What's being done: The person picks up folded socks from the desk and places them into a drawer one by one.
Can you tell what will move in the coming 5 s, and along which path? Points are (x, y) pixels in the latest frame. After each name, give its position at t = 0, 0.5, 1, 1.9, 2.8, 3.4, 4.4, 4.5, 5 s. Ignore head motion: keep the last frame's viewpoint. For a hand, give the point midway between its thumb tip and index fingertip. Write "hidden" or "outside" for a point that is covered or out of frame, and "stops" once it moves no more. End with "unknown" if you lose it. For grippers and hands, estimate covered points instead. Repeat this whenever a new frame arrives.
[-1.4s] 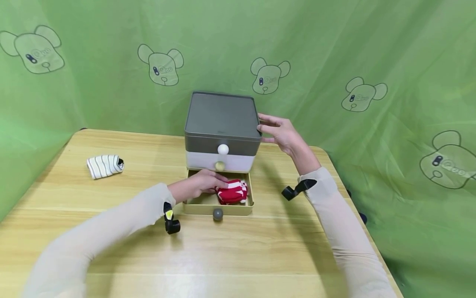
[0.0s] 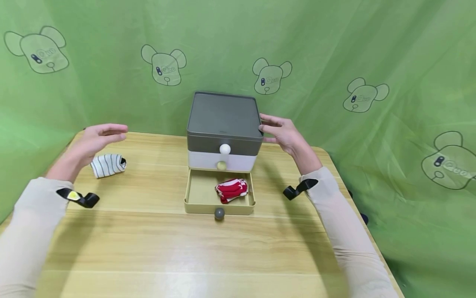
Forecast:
white folded socks with black stripes: (109, 166) (109, 166) (108, 165) (121, 164) (159, 158) (188, 171) (201, 184) stops
left hand: (143, 133) (123, 146) (118, 159) (128, 160) (163, 152) (194, 164) (210, 176) (211, 176) (213, 178)

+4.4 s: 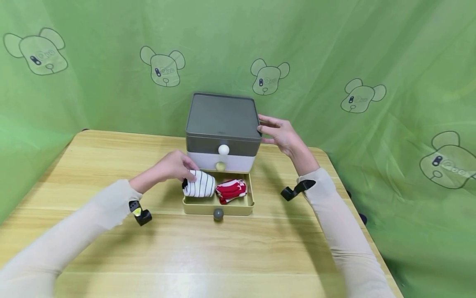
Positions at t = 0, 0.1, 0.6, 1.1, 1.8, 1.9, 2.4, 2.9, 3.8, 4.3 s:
left hand: (209, 176) (209, 176) (212, 179) (213, 179) (212, 179) (212, 179) (211, 177) (210, 175) (222, 189) (225, 216)

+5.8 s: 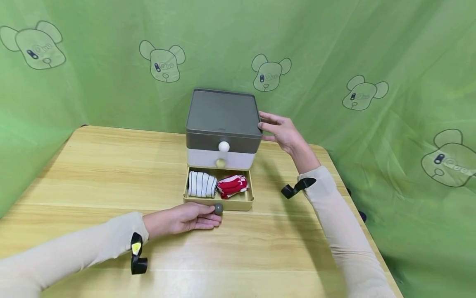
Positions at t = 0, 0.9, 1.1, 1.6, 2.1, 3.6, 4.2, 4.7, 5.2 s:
red and white folded socks: (232, 186) (232, 181) (232, 180) (232, 177) (232, 176) (232, 172) hidden hidden hidden
white folded socks with black stripes: (202, 185) (203, 180) (203, 179) (202, 177) (203, 175) (203, 171) hidden hidden hidden
yellow drawer with gray knob: (219, 192) (219, 188) (219, 187) (219, 184) (219, 182) (218, 177) stops
left hand: (229, 211) (230, 204) (230, 203) (230, 198) (230, 194) (229, 184) (229, 179) stops

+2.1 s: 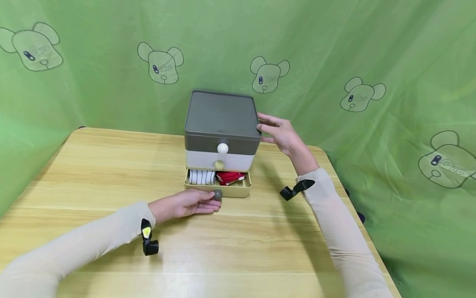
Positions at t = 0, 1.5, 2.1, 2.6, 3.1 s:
left hand: (228, 196) (228, 185) (228, 181) stops

